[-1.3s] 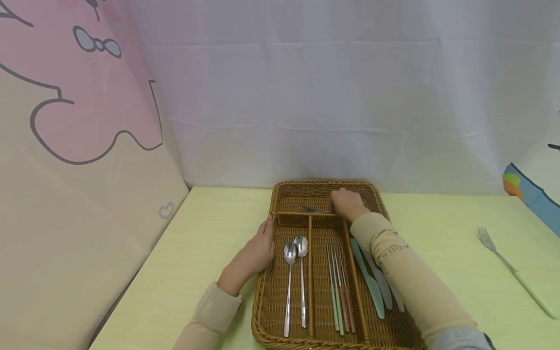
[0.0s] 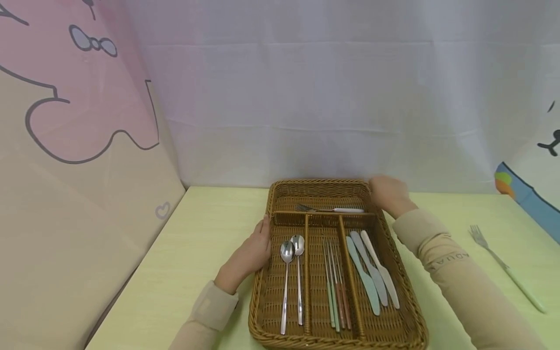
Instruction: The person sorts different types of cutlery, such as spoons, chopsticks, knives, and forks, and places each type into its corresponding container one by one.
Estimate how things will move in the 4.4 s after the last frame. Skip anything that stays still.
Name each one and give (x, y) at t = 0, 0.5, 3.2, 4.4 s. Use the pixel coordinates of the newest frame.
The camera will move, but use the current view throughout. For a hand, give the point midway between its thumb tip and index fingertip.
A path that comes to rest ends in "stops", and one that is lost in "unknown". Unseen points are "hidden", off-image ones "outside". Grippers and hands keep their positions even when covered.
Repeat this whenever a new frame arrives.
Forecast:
green-handled fork: (507, 268) (507, 268) (465, 232) hidden
right hand: (376, 196) (413, 209) (456, 227) unknown

